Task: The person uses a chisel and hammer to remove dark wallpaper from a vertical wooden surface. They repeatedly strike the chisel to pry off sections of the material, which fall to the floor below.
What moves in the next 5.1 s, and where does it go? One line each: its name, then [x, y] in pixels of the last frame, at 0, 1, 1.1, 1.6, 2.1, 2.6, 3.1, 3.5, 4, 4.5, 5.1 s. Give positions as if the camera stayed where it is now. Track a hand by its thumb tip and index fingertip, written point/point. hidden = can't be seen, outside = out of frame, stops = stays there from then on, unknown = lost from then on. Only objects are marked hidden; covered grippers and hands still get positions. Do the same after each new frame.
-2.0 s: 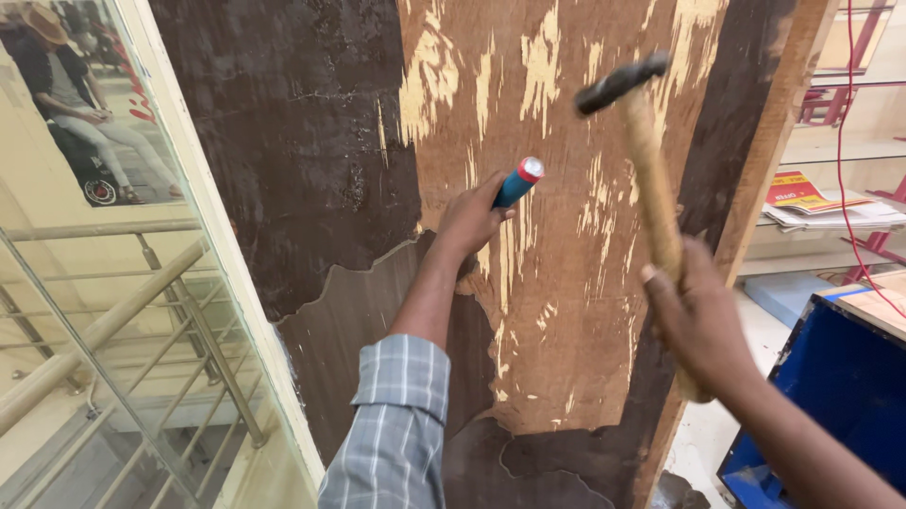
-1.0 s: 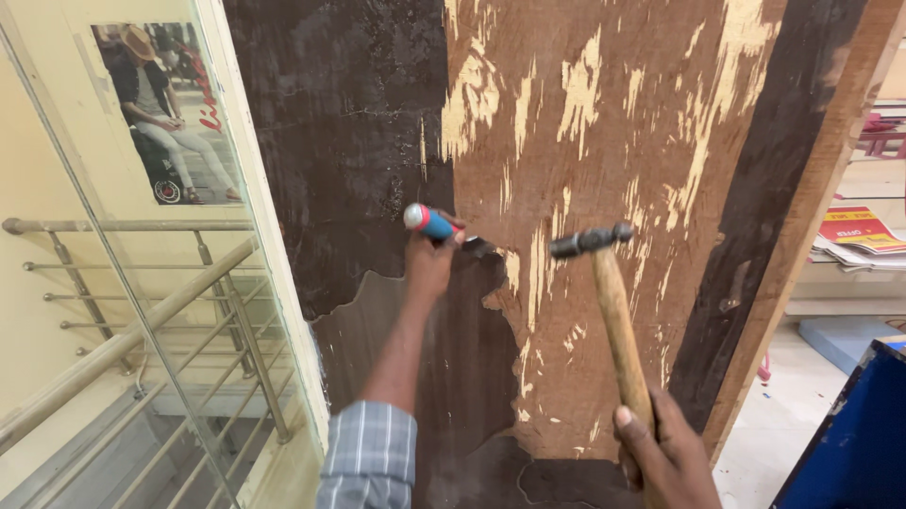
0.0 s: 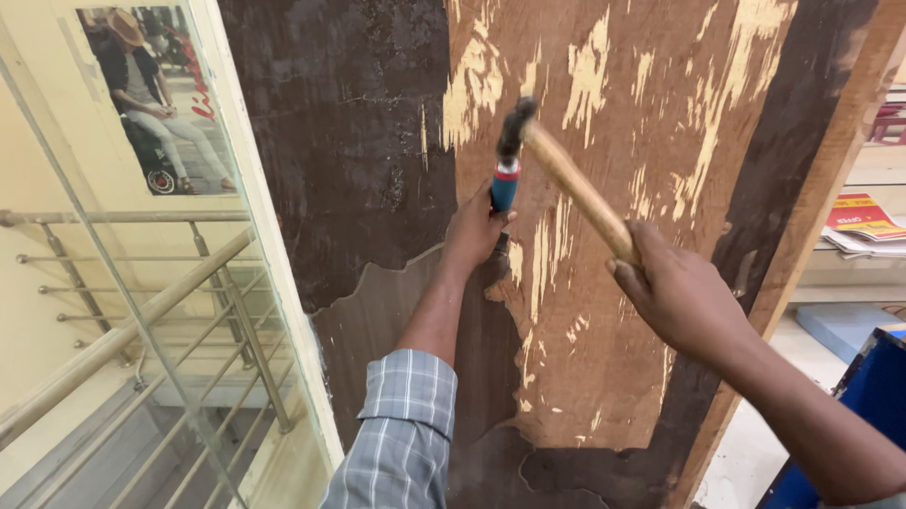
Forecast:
chisel with blue and red handle: [503, 202] [533, 217] [532, 216] [533, 216] [529, 212] [537, 194] [531, 193] [529, 194] [528, 201] [527, 209] [527, 216]
ball-peen hammer with wooden handle: [583, 195] [636, 225] [639, 221] [717, 197] [628, 243] [629, 212] [650, 205] [638, 203] [634, 216] [632, 223] [647, 197]
left hand: [514, 218]/[499, 194] [548, 230]/[543, 189] [546, 231]/[543, 189] [547, 231]/[541, 188] [542, 224]/[539, 178] [549, 208]/[544, 162] [545, 208]/[541, 164] [541, 211]/[536, 168] [538, 216]/[534, 172] [538, 227]/[534, 183] [539, 229]/[533, 188]
right hand: [614, 260]/[634, 232] [661, 313]/[681, 275] [659, 310]/[685, 278] [697, 309]/[734, 270] [648, 328]/[669, 303] [652, 286]/[674, 275] [665, 280]/[684, 271] [668, 273]/[688, 261] [658, 279]/[678, 259] [652, 290]/[672, 278] [670, 276]/[690, 263]

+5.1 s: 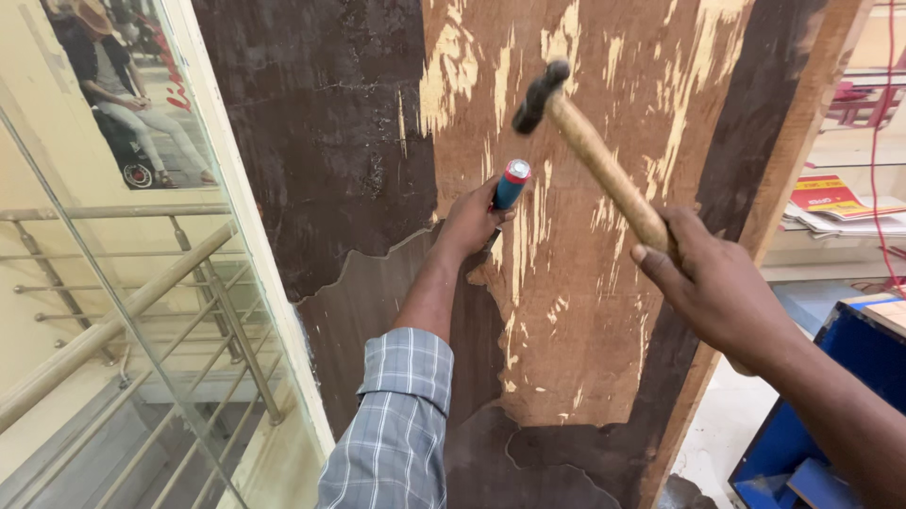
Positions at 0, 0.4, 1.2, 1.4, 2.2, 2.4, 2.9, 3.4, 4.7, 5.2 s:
chisel with blue and red handle: [501, 202] [502, 206] [494, 209] [494, 211] [494, 214] [496, 214] [496, 216] [497, 217] [483, 308] [489, 349]
ball-peen hammer with wooden handle: [612, 178] [602, 198] [577, 216] [594, 188] [584, 198] [597, 178] [577, 213] [576, 224] [603, 373] [545, 488]
left hand: [514, 215]/[507, 174] [511, 220]/[505, 179] [507, 222]/[499, 186] [508, 223]/[499, 190] [505, 227]/[495, 191] [508, 227]/[500, 191] [508, 229]/[501, 194] [506, 230]/[498, 197] [485, 321]/[493, 290] [489, 359]/[490, 330]
right hand: [635, 253]/[654, 240] [632, 266]/[656, 255] [610, 281]/[625, 253] [625, 263]/[646, 235] [625, 265]/[642, 241] [622, 263]/[642, 235] [612, 278]/[633, 255] [602, 289]/[618, 261] [617, 444]/[630, 412] [576, 493]/[588, 472]

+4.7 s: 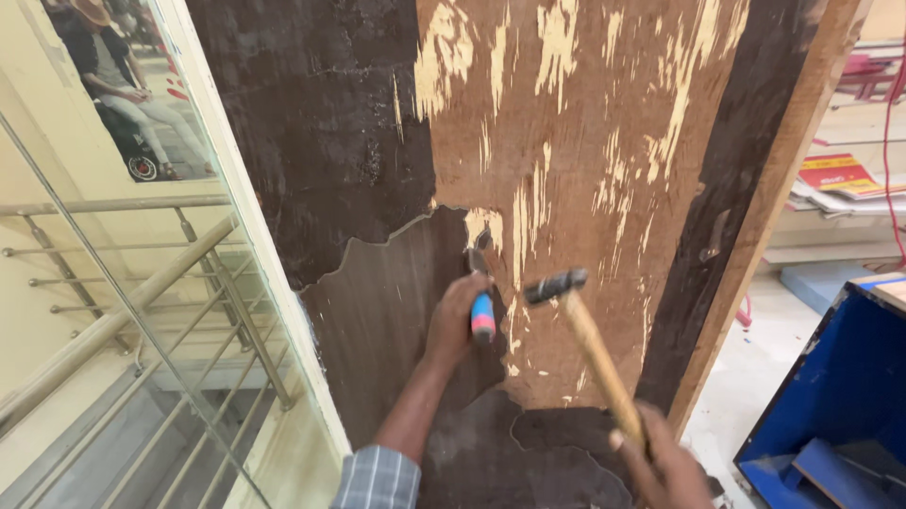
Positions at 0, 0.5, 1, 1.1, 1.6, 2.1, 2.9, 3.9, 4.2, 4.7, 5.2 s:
chisel with blue and red handle: [480, 298] [486, 339] [513, 193] [509, 195] [496, 186] [500, 185] [501, 188] [493, 165] [502, 186] [507, 192] [503, 185]
ball-peen hammer with wooden handle: [602, 363] [544, 477] [512, 479] [513, 478] [604, 307] [622, 159] [625, 148] [615, 191] [615, 195] [624, 165] [630, 158]
left hand: [482, 311]/[490, 280] [486, 349]/[487, 320] [529, 204]/[516, 169] [526, 206]/[511, 172] [516, 196]/[499, 155] [517, 196]/[501, 156] [514, 199]/[504, 163] [512, 177]/[498, 131] [515, 196]/[509, 156] [521, 204]/[512, 173] [521, 195]/[509, 162]
right hand: [615, 434]/[629, 402] [574, 482]/[587, 460] [575, 475]/[587, 458] [577, 464]/[590, 449] [601, 382]/[615, 358] [639, 242]/[661, 231] [626, 242]/[652, 222] [638, 274]/[664, 242] [641, 281]/[662, 248] [646, 260]/[664, 227] [647, 245]/[666, 216]

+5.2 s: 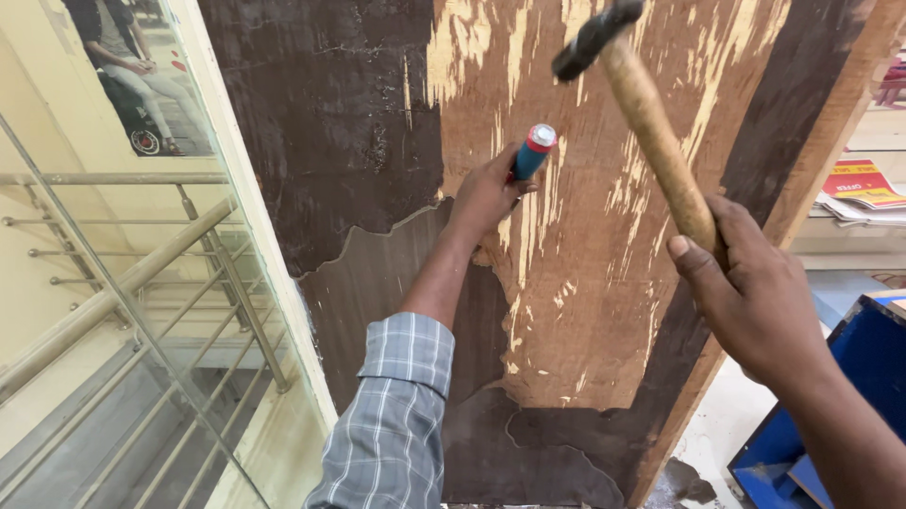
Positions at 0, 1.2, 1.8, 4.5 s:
chisel with blue and red handle: [520, 171] [517, 179] [532, 458] [564, 191]
ball-peen hammer with wooden handle: [661, 148] [645, 177] [594, 426] [752, 301]
left hand: [538, 183]/[527, 147] [530, 192]/[520, 152] [529, 463]/[544, 443] [593, 196]/[582, 182]
right hand: [674, 243]/[696, 213] [656, 232]/[662, 236] [587, 477]/[593, 464] [657, 336]/[670, 329]

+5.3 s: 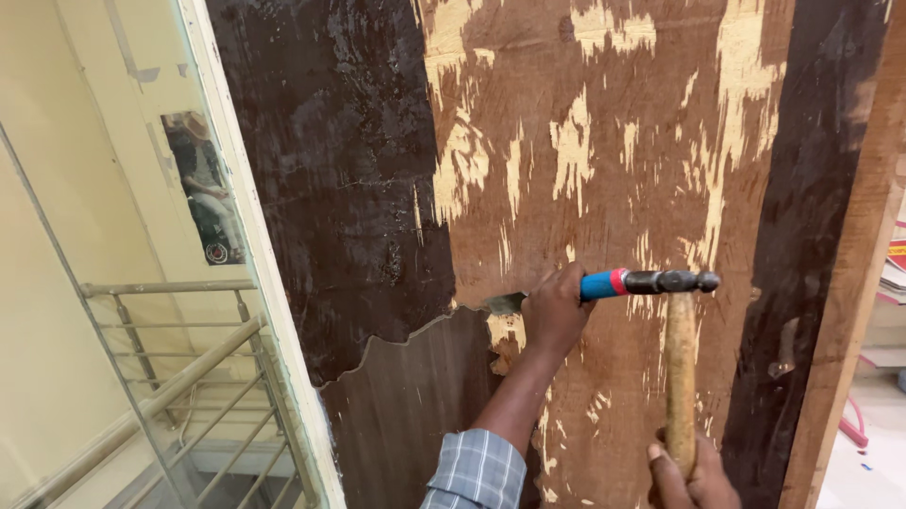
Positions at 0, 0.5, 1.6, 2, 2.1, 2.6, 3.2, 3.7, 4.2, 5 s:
chisel with blue and red handle: [561, 293] [558, 286] [557, 295] [544, 297] [542, 298] [545, 406] [580, 356] [573, 350] [567, 346] [564, 343]
ball-peen hammer with wooden handle: [681, 370] [688, 359] [748, 365] [736, 359] [674, 371] [682, 433] [728, 465] [746, 465] [716, 432] [715, 421]
left hand: [595, 293]/[579, 285] [591, 288]/[580, 275] [586, 298]/[574, 281] [573, 297]/[563, 278] [570, 299]/[560, 279] [578, 413]/[569, 393] [609, 368]/[603, 354] [601, 356]/[594, 343] [599, 352]/[591, 337] [594, 351]/[587, 334]
right hand: [659, 450]/[679, 438] [670, 437]/[679, 431] [676, 420]/[683, 416] [675, 423]/[683, 414] [656, 434]/[664, 428] outside/[667, 505] outside outside [694, 505]/[695, 497] [696, 479]/[695, 483]

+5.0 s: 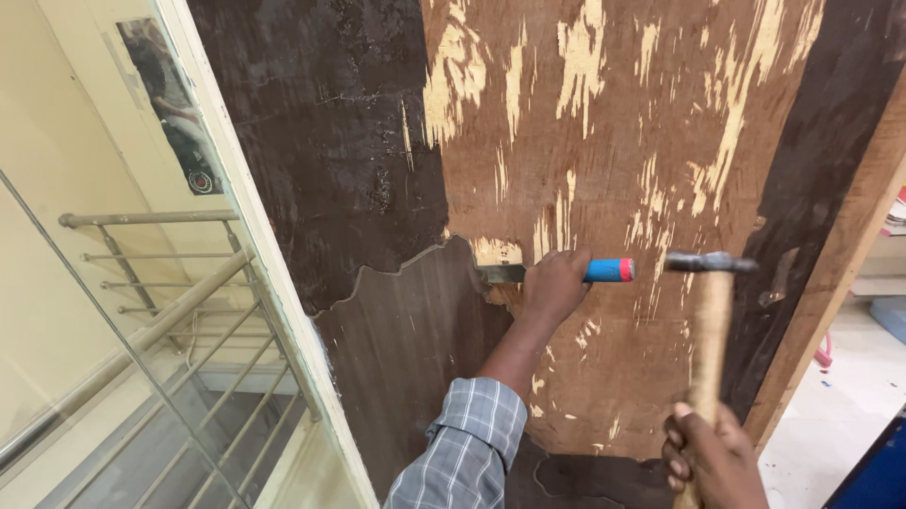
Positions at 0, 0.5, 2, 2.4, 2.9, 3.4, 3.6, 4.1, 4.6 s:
chisel with blue and red handle: [558, 271] [556, 271] [556, 353] [569, 312] [569, 314] [563, 307] [563, 306] [556, 266] [552, 258]
ball-peen hammer with wooden handle: [709, 351] [758, 352] [710, 418] [745, 426] [811, 434] [783, 427] [782, 428] [770, 423] [831, 416]
left hand: [589, 280]/[583, 262] [585, 279]/[580, 263] [580, 362]/[579, 349] [595, 322]/[593, 308] [595, 324]/[593, 315] [588, 321]/[588, 309] [592, 318]/[592, 307] [586, 274]/[582, 262] [585, 264]/[579, 251]
right hand: [684, 405]/[682, 409] [692, 400]/[698, 403] [666, 480]/[663, 474] [688, 482]/[686, 478] [726, 479]/[729, 473] [712, 485]/[717, 478] [708, 484]/[713, 477] [702, 482]/[707, 474] [742, 466]/[745, 463]

